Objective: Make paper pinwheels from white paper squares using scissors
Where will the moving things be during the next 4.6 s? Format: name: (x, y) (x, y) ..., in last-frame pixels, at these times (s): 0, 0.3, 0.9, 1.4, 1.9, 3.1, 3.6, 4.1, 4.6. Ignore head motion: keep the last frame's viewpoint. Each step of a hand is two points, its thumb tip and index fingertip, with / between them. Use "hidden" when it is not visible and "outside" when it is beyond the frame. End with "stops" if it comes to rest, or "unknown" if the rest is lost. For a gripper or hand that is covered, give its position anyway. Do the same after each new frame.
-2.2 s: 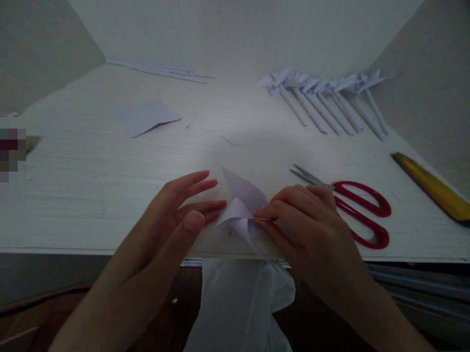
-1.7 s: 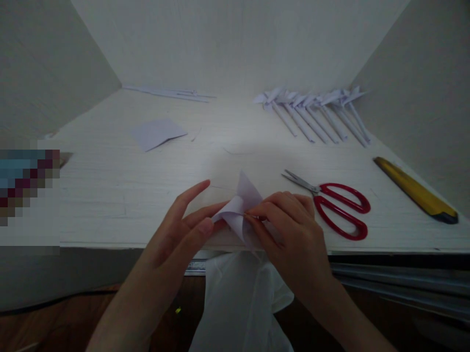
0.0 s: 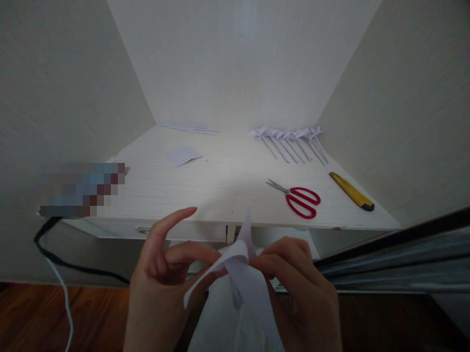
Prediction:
white paper pinwheel head: (239, 262) (237, 269) (240, 273) (238, 264) (240, 271) (240, 270) (244, 267) (248, 270) (252, 268)
left hand: (227, 257)/(192, 211) (230, 267)/(196, 222) (231, 269)/(199, 225) (227, 262)/(199, 219) (233, 274)/(197, 215) (231, 274)/(205, 215) (231, 271)/(206, 214) (227, 264)/(198, 216) (233, 271)/(201, 221)
right hand: (255, 268)/(249, 281) (261, 267)/(250, 282) (258, 266)/(255, 289) (262, 257)/(258, 272) (265, 270)/(255, 291) (261, 261)/(253, 273) (263, 267)/(254, 282) (266, 263)/(260, 280) (260, 267)/(260, 288)

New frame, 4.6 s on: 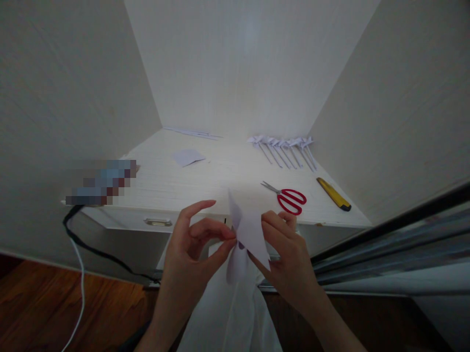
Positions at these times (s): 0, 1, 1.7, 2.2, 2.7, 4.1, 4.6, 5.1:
white paper pinwheel head: (245, 235) (232, 231) (229, 234) (227, 235) (234, 239) (237, 225) (238, 220) (238, 224)
wooden toothpick: hidden hidden hidden hidden hidden (244, 239) (245, 240) (280, 269)
left hand: (232, 237)/(211, 203) (229, 229)/(224, 209) unknown
right hand: (250, 235)/(249, 246) (254, 231)/(250, 233) (270, 219)/(264, 220) (253, 268)/(254, 247) (251, 258)/(248, 262) (250, 237)/(245, 240) (254, 238)/(247, 243) (286, 268)/(283, 269)

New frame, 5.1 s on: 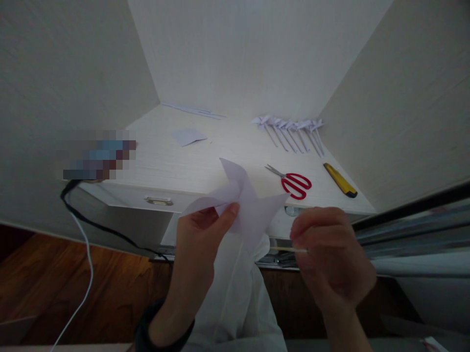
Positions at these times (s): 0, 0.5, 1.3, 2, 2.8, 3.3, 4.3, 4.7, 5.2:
white paper pinwheel head: (242, 202) (243, 202) (244, 204) (243, 205) (237, 202) (240, 204) (241, 201) (244, 183) (266, 130)
wooden toothpick: (289, 249) hidden hidden hidden (261, 217) (259, 215) hidden hidden hidden
left hand: (238, 203)/(235, 196) (240, 204)/(235, 202) (246, 215)/(247, 208) (244, 219)/(248, 215) (241, 210)/(239, 205) (243, 214)/(239, 221) (241, 211)/(241, 206) (222, 201)/(219, 181) (199, 132)/(199, 126)
right hand: (294, 248)/(293, 249) (268, 249)/(257, 245) (259, 223)/(259, 226) (257, 216)/(256, 219) (276, 215)/(275, 206) (268, 211)/(274, 223) (254, 206)/(255, 213) (253, 186)/(253, 193) (269, 134)/(270, 136)

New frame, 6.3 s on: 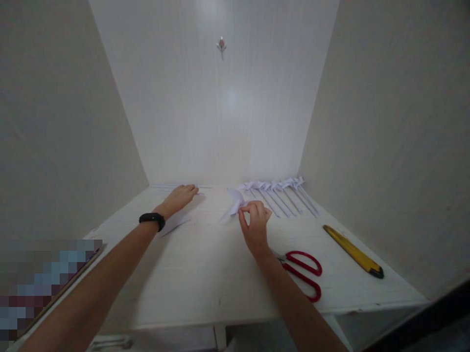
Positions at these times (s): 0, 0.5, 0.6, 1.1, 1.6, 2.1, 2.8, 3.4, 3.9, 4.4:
white paper pinwheel head: (236, 203) (272, 240) (281, 276) hidden hidden hidden hidden hidden hidden hidden
wooden toothpick: hidden (271, 280) (268, 288) outside hidden hidden hidden hidden hidden hidden
rolled white paper stick: hidden (205, 247) (200, 277) hidden hidden hidden hidden hidden hidden hidden
left hand: (202, 195)/(202, 190) (209, 253)/(221, 241) (209, 288)/(221, 264) unknown
right hand: (242, 210)/(242, 212) (276, 247)/(281, 261) (284, 277)/(292, 296) unknown

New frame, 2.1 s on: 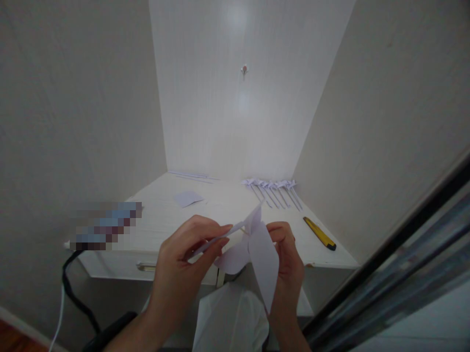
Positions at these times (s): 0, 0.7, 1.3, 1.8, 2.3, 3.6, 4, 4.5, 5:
white paper pinwheel head: (255, 246) (253, 248) (249, 247) (248, 242) (250, 242) (240, 202) (242, 174) (230, 175) (240, 177)
rolled white paper stick: (214, 242) (210, 244) (208, 245) (211, 248) (216, 254) (234, 245) (247, 202) (241, 189) (244, 187)
left hand: (224, 238)/(230, 238) (223, 239)/(232, 234) (220, 240)/(231, 228) (222, 243)/(226, 231) (227, 249)/(235, 245) (227, 237)/(226, 228) (220, 221)/(220, 217) (224, 201)/(223, 196) (218, 199)/(217, 196)
right hand: (255, 242)/(261, 250) (255, 246)/(260, 250) (252, 241)/(257, 248) (254, 243)/(257, 245) (255, 240)/(257, 248) (229, 278)/(226, 282) (245, 221)/(246, 223) (247, 198)/(250, 197) (247, 197)/(251, 196)

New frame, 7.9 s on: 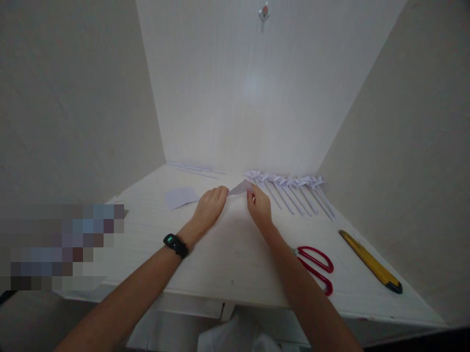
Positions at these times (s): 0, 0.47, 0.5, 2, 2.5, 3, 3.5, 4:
left hand: (229, 199)/(228, 194) (226, 199)/(232, 186) (226, 198)/(232, 186) (235, 210)/(235, 196) (232, 199)/(232, 199) (230, 195)/(231, 194) stops
right hand: (245, 190)/(243, 184) (249, 194)/(242, 176) (250, 192)/(241, 178) (232, 200)/(232, 199) (230, 199)/(231, 196) (232, 197)/(231, 195) (235, 195)/(235, 196) (234, 196)/(235, 199)

